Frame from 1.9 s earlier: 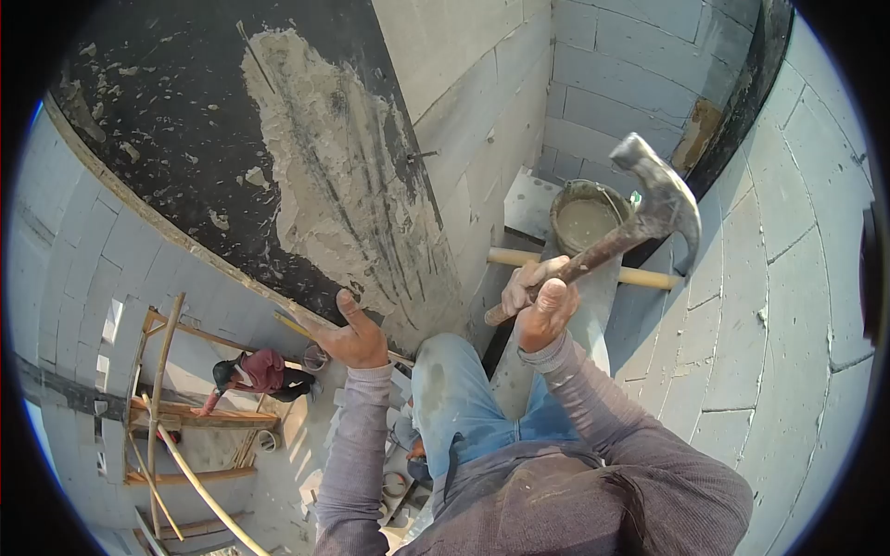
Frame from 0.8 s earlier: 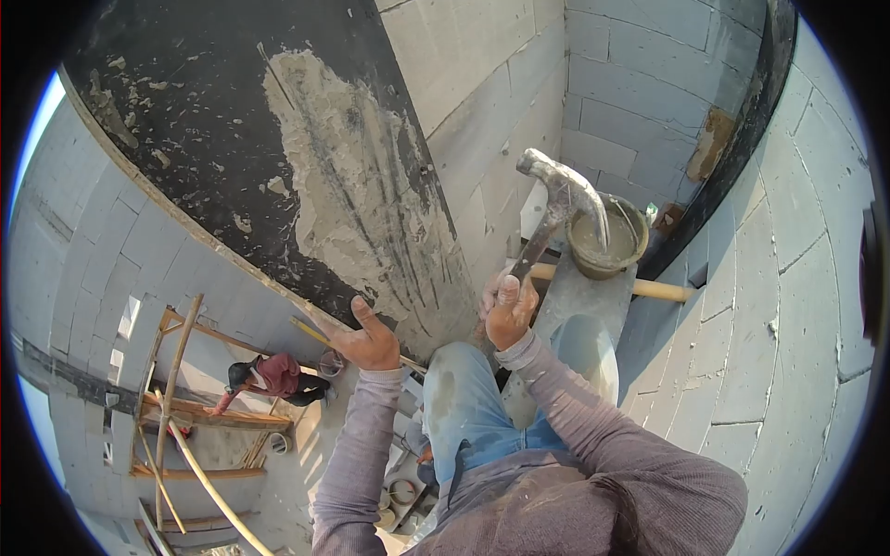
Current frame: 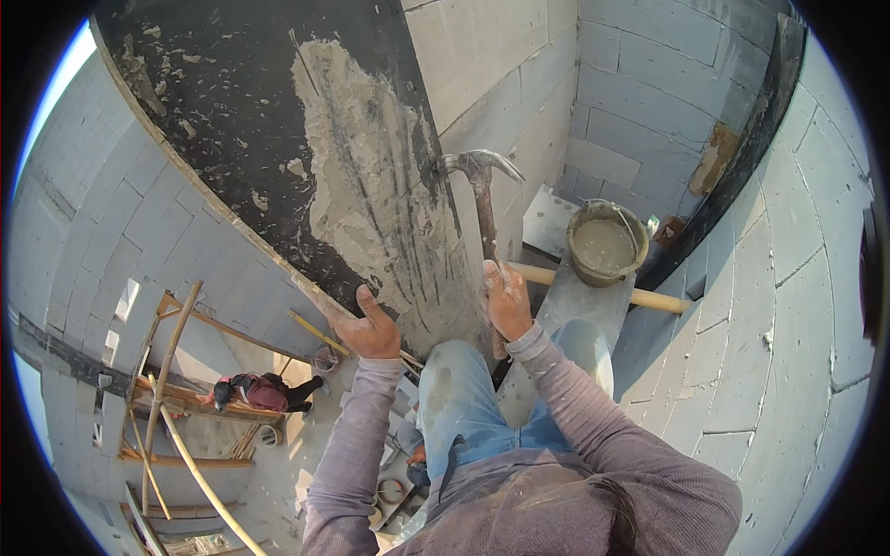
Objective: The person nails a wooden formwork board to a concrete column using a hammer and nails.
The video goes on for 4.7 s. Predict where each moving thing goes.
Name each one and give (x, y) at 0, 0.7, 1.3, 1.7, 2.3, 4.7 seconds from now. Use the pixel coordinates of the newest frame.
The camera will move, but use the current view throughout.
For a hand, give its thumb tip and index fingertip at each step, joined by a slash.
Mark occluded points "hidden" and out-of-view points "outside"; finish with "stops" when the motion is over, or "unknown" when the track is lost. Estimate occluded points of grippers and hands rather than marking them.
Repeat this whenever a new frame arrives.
claw hammer with wooden handle: (485, 222) (568, 317) (596, 308) (591, 322) stops
left hand: (362, 288)/(309, 287) (349, 322)/(342, 307) (369, 335)/(381, 316) (354, 359)/(370, 339) (334, 346)/(340, 326) unknown
right hand: (487, 268)/(487, 275) (564, 323)/(572, 337) (603, 328)/(613, 329) (596, 341)/(602, 334) (573, 357)/(570, 351) (598, 345)/(607, 346)

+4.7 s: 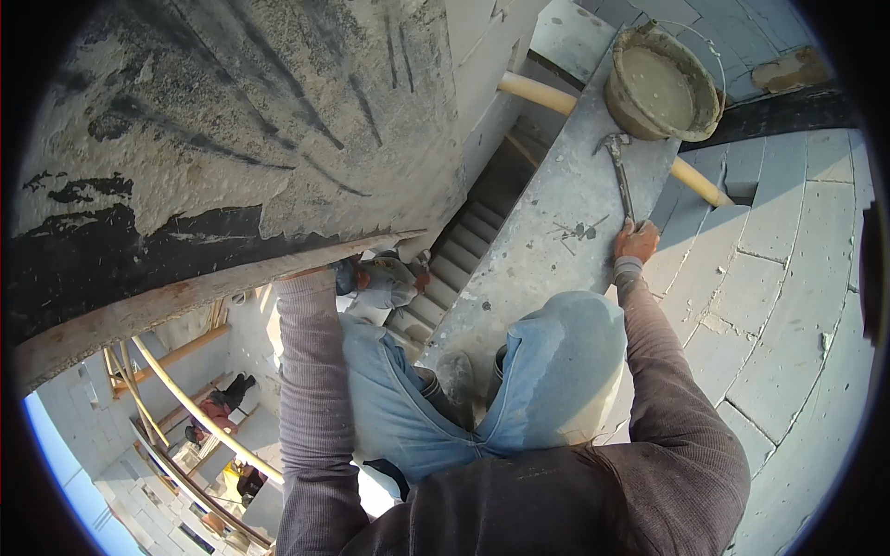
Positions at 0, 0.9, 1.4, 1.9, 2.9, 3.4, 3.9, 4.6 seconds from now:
right hand: (628, 222)/(639, 227) (630, 223)/(639, 229) (629, 221)/(638, 226) (632, 222)/(645, 225) (645, 198)/(659, 199) (663, 210)/(671, 213) (624, 197)/(634, 193) (528, 201)/(531, 194)

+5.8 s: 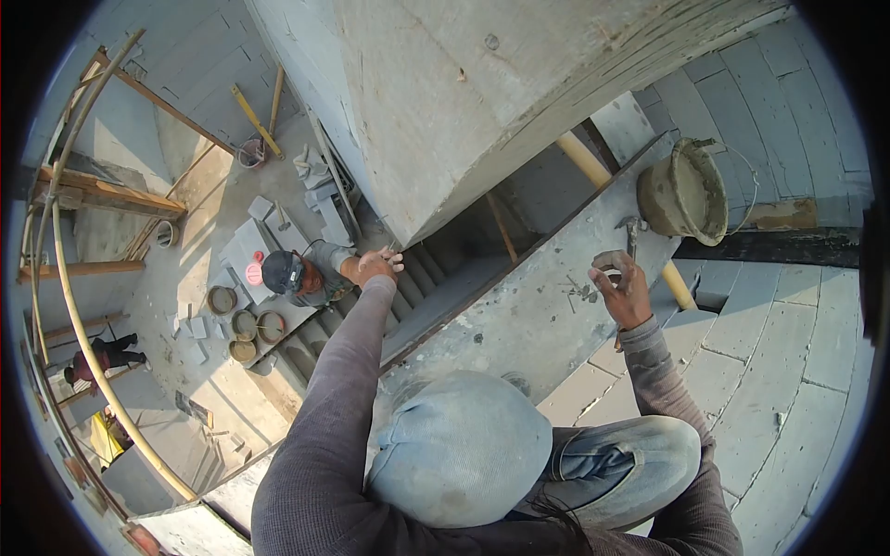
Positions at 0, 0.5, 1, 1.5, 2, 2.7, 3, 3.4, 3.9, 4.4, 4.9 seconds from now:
claw hammer with wooden handle: (631, 257) (631, 257) (631, 257) (631, 257) (631, 257) (631, 257) (635, 272) (627, 270) (629, 291) (623, 268) (645, 244)
steel nail: hidden hidden hidden hidden hidden (581, 285) (585, 224) (651, 205) (631, 156) (633, 127) (628, 133)
small bunch of nails: (389, 259) (365, 270) (586, 268) (596, 268) stops
left hand: (384, 243)/(389, 253) (366, 272)/(363, 271) (578, 271)/(571, 267) (596, 241)/(591, 242) (567, 267)/(567, 274) (582, 272)/(579, 276) (609, 218)/(597, 223) (676, 215)/(656, 206) (652, 166)/(642, 161) (647, 125)/(635, 123) (630, 117)/(636, 122)
right hand: (595, 272)/(601, 268) (611, 274)/(618, 269) (645, 308)/(646, 313) (642, 307)/(645, 312) (616, 276)/(615, 265) (585, 292)/(585, 283) (644, 297)/(652, 297) (629, 294)/(639, 300) (639, 324)/(634, 336) (643, 316)/(635, 323) (668, 293)/(651, 303)

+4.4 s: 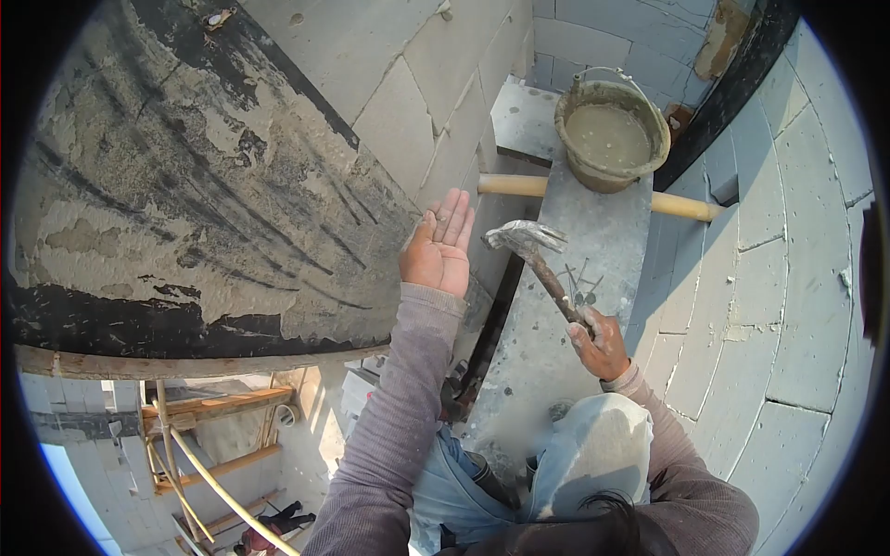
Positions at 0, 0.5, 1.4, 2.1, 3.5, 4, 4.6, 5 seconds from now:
claw hammer with wooden handle: (552, 285) (538, 264) (527, 273) (499, 258) (487, 269) (583, 335) (524, 308) (535, 315)
steel nail: (430, 214) (426, 226) (420, 218) (419, 220) stops
left hand: (427, 212)/(436, 202) (412, 219)/(425, 211) (409, 218)/(421, 205) (407, 216)/(414, 205) (352, 306)/(319, 344) (351, 310)/(320, 340) stops
right hand: (567, 327)/(577, 330) (546, 312)/(554, 320) (513, 305)/(521, 297) (503, 299)/(509, 288) (491, 305)/(502, 301) (507, 318)/(506, 313) (504, 318)/(493, 323) (483, 324)/(482, 312)

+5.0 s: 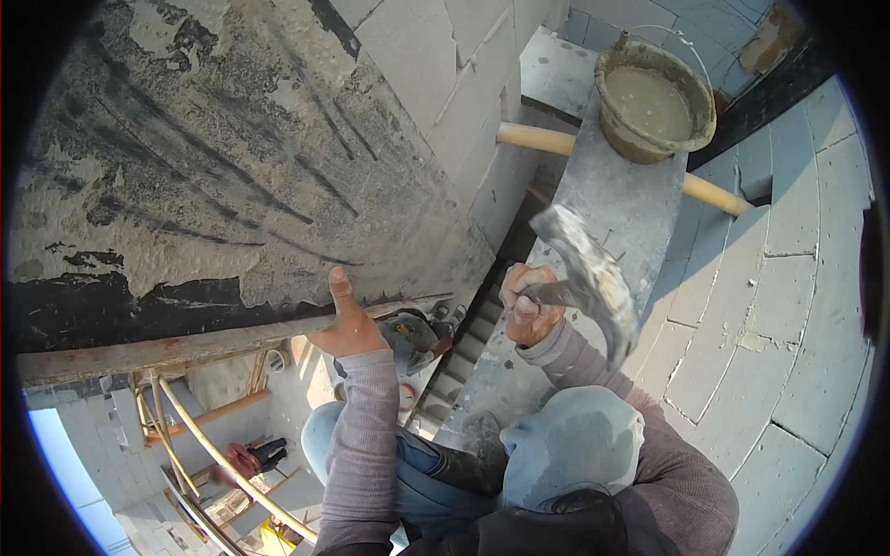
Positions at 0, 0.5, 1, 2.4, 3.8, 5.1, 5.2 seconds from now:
claw hammer with wooden handle: (559, 292) (532, 245) (483, 228) (648, 307) (688, 194) (522, 275) (520, 279)
steel nail: hidden hidden hidden (612, 162) (486, 234) stops
left hand: (335, 273)/(301, 290) (335, 269)/(303, 297) (335, 265)/(309, 296) (619, 164)/(618, 159) (489, 250)/(496, 250) (481, 232)/(485, 226) (481, 235)/(486, 230)
right hand: (498, 297)/(498, 281) (496, 282)/(506, 285) (482, 263)/(491, 264) (641, 335)/(646, 354) (676, 225)/(685, 247) (508, 290)/(497, 302) (506, 293)/(494, 307)

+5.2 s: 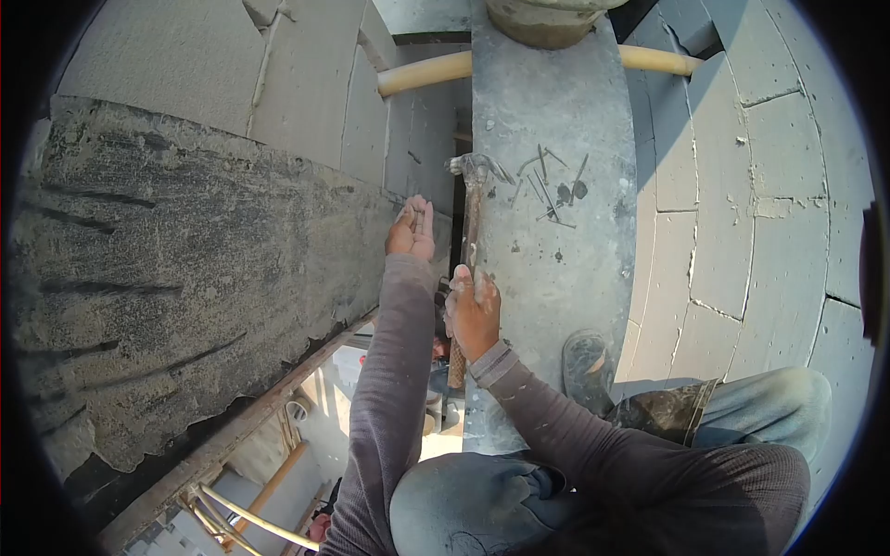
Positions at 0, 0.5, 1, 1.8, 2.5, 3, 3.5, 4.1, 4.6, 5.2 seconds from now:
claw hammer with wooden handle: (470, 243) (458, 253) (444, 264) (446, 250) (449, 267) (436, 284) (448, 292) (453, 274) (431, 284) (432, 289)
steel nail: (412, 210) (406, 205) (400, 199) (399, 201) (397, 222) (395, 221) (388, 222) stops
left hand: (408, 208)/(412, 199) (399, 202)/(404, 195) (396, 200)/(398, 191) (394, 198)/(398, 190) (398, 219)/(403, 214) (392, 224)/(393, 215) (380, 225)/(382, 218) (389, 225)/(389, 218) (387, 219)/(388, 212) (380, 359)/(366, 346)
right hand: (460, 269)/(454, 291) (446, 279)/(444, 295) (434, 290)/(434, 294) (433, 285)/(439, 280) (441, 296)/(442, 303) (428, 317)/(434, 315) (423, 333)/(432, 316) (437, 312)/(443, 310) (432, 305)/(441, 297) (422, 312)/(431, 312)

